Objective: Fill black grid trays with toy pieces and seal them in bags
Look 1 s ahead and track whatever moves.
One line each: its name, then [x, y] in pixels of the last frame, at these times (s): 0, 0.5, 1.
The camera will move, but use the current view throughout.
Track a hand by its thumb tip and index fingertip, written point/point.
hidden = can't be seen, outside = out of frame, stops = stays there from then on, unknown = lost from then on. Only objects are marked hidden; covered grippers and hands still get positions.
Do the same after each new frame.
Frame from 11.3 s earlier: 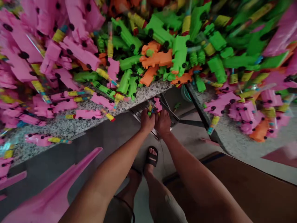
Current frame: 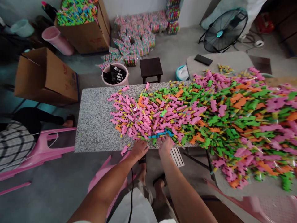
left hand: [149, 147]/[147, 145] [129, 150]/[127, 147] [127, 140]/[129, 135]
right hand: [166, 137]/[167, 136] [156, 141]/[158, 142] [152, 139]/[153, 140]

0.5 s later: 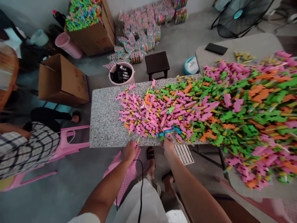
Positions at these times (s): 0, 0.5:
left hand: [136, 146]/[134, 143] [134, 136]/[136, 132]

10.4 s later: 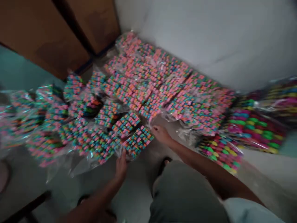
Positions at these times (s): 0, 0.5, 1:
clear bag of colorful toys: [138, 142] [173, 143] [171, 135]
left hand: [125, 148]/[129, 149] [158, 141]/[160, 144] [158, 139]/[160, 140]
right hand: [153, 129]/[154, 133] [196, 140]/[193, 144] [192, 129]/[188, 131]

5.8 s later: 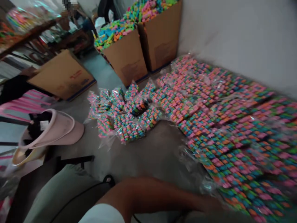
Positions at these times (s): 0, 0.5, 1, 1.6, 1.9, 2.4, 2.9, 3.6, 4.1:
clear bag of colorful toys: [148, 92] [148, 92] [148, 92] [147, 92] [149, 90] [148, 87] [143, 78] [146, 78] [141, 67]

